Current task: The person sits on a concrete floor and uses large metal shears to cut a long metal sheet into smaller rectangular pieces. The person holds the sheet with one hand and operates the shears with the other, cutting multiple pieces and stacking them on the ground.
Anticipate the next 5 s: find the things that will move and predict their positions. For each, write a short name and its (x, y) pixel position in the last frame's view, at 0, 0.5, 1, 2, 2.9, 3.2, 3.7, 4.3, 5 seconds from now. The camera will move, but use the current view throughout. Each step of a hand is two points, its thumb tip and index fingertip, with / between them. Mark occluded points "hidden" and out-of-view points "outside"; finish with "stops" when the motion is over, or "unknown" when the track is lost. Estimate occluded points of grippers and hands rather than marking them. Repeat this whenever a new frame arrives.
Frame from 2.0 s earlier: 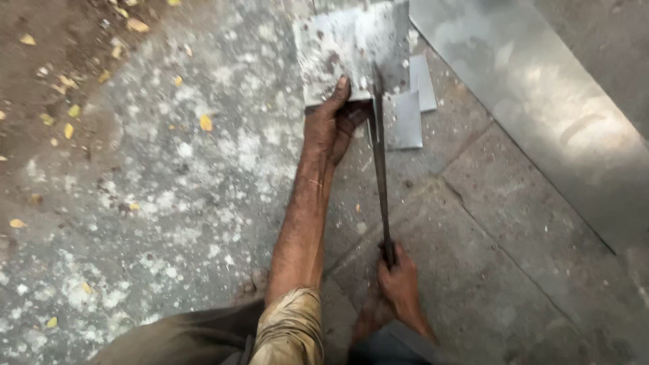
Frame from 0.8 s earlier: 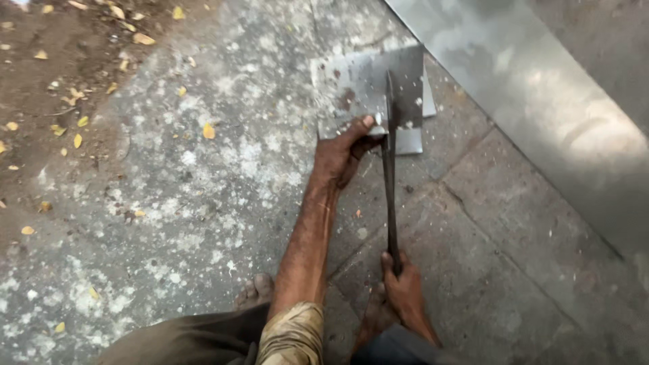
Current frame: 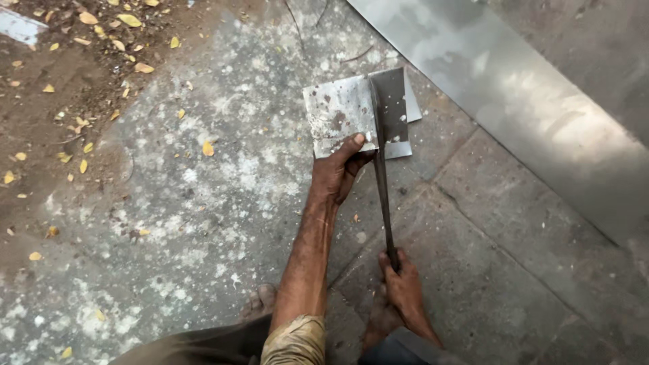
large metal shears: (382, 177) (380, 177) (409, 166) (387, 172) (386, 174) (385, 175) (384, 178) (382, 181) (375, 172)
paint-spattered metal piece: (343, 116) (340, 134) (290, 98) (369, 62) (367, 69) (365, 75) (359, 89) (359, 106) (350, 112)
small shiny metal rectangle: (391, 105) (373, 104) (327, 42) stops
left hand: (361, 144)/(361, 135) (357, 154)/(357, 144) (295, 121)/(284, 108) (356, 81)/(357, 84) (360, 89)/(349, 97) (357, 92)/(350, 98) (357, 108)/(346, 114) (358, 123)/(353, 129) (359, 128)/(353, 130)
right hand: (387, 257)/(390, 254) (383, 246)/(390, 249) (408, 259)/(401, 249) (403, 276)/(394, 252) (397, 268)/(394, 249) (392, 264)/(391, 256) (388, 260)/(390, 259) (382, 264)/(382, 256) (379, 253)/(379, 247)

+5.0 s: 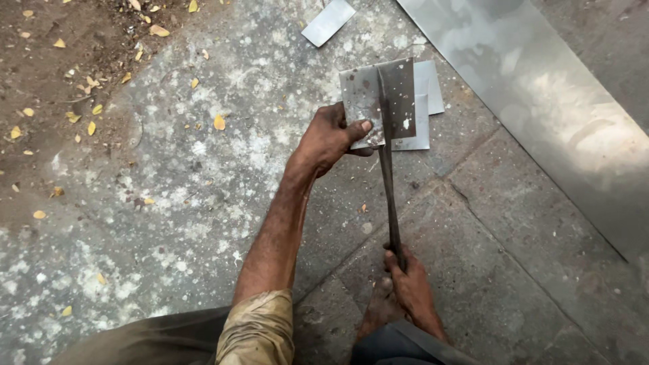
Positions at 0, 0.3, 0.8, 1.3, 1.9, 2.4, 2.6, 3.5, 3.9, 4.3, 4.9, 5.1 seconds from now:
large metal shears: (387, 170) (388, 170) (383, 172) (440, 160) (434, 152) (420, 150) (419, 151) (421, 158) (417, 149) (404, 151) (395, 142) (396, 142)
paint-spattered metal piece: (362, 106) (365, 109) (363, 124) (358, 61) (329, 40) stops
small shiny metal rectangle: (328, 22) (328, 22) (328, 22) (328, 22) (328, 22) (328, 22) (328, 22) outside outside outside outside outside
paint-spattered metal strip: (400, 98) (400, 98) (391, 105) (382, 71) (384, 48) (313, 79) (313, 85) (308, 106) stops
left hand: (372, 125)/(365, 126) (369, 127)/(364, 125) (369, 141)/(364, 138) (353, 88)/(343, 76) (387, 57)/(367, 32) (320, 59)/(298, 41) (326, 71)/(302, 40) (299, 36)/(288, 25) (347, 39)/(349, 36) (383, 35)/(385, 36) (372, 41)/(371, 39) (372, 43)/(372, 42)
right hand: (389, 253)/(389, 247) (387, 250)/(391, 254) (385, 244)/(390, 248) (403, 230)/(398, 243) (398, 216)/(392, 229) (392, 215)/(385, 230) (390, 214)/(384, 229) (392, 221)/(385, 234) (392, 239)/(391, 228) (396, 248)/(391, 231) (395, 219)/(397, 219) (392, 218)/(396, 226)

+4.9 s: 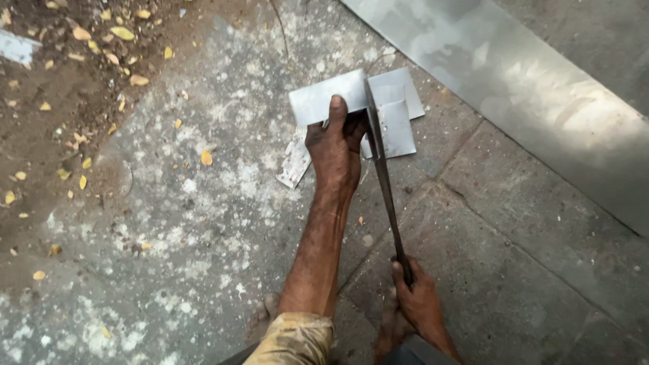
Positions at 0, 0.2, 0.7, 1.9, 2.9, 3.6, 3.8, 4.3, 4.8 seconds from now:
large metal shears: (384, 182) (386, 181) (379, 175) (383, 172) (383, 174) (384, 190) (383, 191) (380, 188) (371, 182)
small shiny metal rectangle: (329, 97) (328, 100) (304, 104) (234, 157) (245, 159) stops
paint-spattered metal strip: (294, 164) (294, 164) (294, 164) (294, 164) (228, 163) (285, 107) (289, 104) (296, 99) (294, 103)
left hand: (337, 103)/(339, 96) (339, 104)/(341, 99) (325, 112)/(330, 108) (257, 177)/(232, 154) (238, 165)/(228, 157) (304, 109)/(315, 108) (312, 109)/(315, 114) (320, 107)/(321, 110) (318, 109)/(321, 113)
right hand: (395, 266)/(398, 262) (393, 263)/(399, 269) (386, 263)/(392, 264) (384, 260)/(391, 265) (382, 262)/(388, 270) (405, 294)/(395, 277) (401, 298)/(393, 278) (395, 297)/(390, 268) (384, 267)/(393, 275)

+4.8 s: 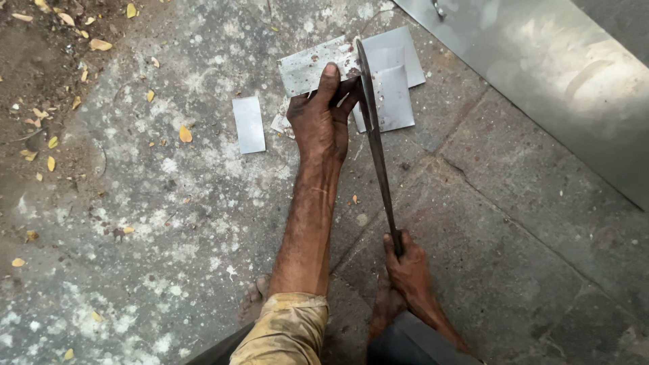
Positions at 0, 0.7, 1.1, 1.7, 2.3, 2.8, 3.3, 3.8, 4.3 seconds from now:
large metal shears: (376, 149) (375, 148) (396, 140) (427, 133) (429, 136) (433, 173) (432, 180) (429, 178) (421, 166)
paint-spattered metal strip: (318, 67) (321, 83) (285, 87) (250, 97) (272, 125) stops
gray metal plate with rust spots: (389, 99) (389, 99) (389, 99) (389, 99) (422, 88) (493, 26) (542, 109) (509, 102) (511, 100)
left hand: (332, 70)/(334, 74) (333, 91)/(336, 93) (295, 101)/(284, 92) (269, 101)/(242, 77) (399, 89)/(366, 70) (405, 36)/outside (445, 85)/(418, 28) (435, 90)/(404, 31) (438, 95)/(404, 32)
right hand: (385, 237)/(392, 243) (384, 239)/(391, 234) (395, 235)/(399, 236) (407, 226)/(407, 235) (414, 225)/(413, 234) (432, 283)/(425, 259) (444, 302)/(434, 264) (439, 297)/(439, 259) (423, 265)/(424, 257)

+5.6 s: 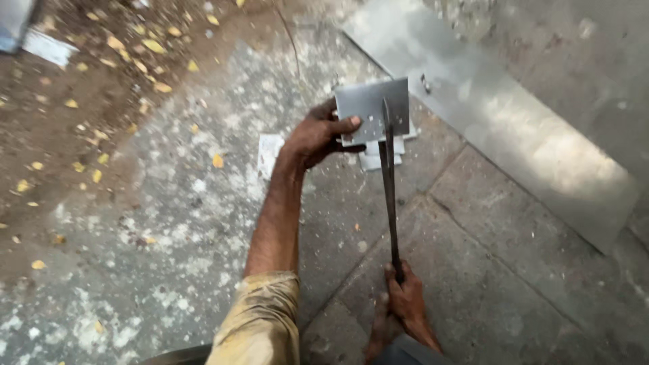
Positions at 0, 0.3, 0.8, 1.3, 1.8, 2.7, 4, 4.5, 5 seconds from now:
large metal shears: (390, 193) (391, 203) (380, 200) (378, 197) (378, 192) (373, 191) (364, 210) (365, 197) (360, 201)
gray metal plate with rust spots: (372, 111) (338, 95) (342, 105) (343, 101) (349, 99) (352, 113) (373, 165) (294, 133) (288, 128)
left hand: (357, 124)/(354, 104) (338, 112)/(337, 108) (342, 123)/(333, 109) (345, 122)/(334, 108) (355, 125)/(342, 121) (355, 135)/(339, 127) (368, 176)/(361, 169) (298, 138)/(309, 134) (290, 138)/(310, 133)
right hand: (391, 273)/(393, 271) (400, 296)/(395, 279) (394, 300)/(387, 275) (389, 292)/(384, 273) (388, 288)/(383, 276) (375, 266)/(381, 271) (405, 227)/(414, 222) (379, 267)/(381, 253) (369, 276)/(371, 269)

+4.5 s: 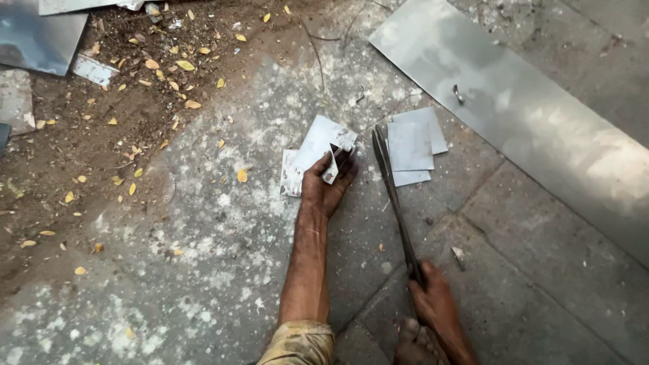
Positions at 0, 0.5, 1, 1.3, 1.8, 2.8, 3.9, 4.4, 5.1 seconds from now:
large metal shears: (396, 208) (390, 212) (390, 216) (389, 215) (391, 219) (392, 208) (384, 199) (388, 198) (394, 207)
gray metal plate with rust spots: (324, 147) (320, 142) (322, 144) (323, 144) (337, 101) (373, 100) (322, 131) (323, 133) (329, 118)
left hand: (328, 151)/(339, 147) (322, 152)/(341, 146) (325, 156)/(339, 148) (324, 157)/(339, 148) (332, 109)/(346, 116) (352, 86)/(359, 99) (342, 138)/(341, 136) (343, 141)/(340, 138) (344, 133)/(348, 132)
right hand: (414, 280)/(415, 266) (403, 289)/(405, 282) (397, 290)/(398, 283) (397, 287)/(401, 290) (401, 298)/(400, 288) (397, 283)/(401, 289) (394, 279)/(391, 268) (398, 276)/(399, 269) (402, 294)/(399, 278)

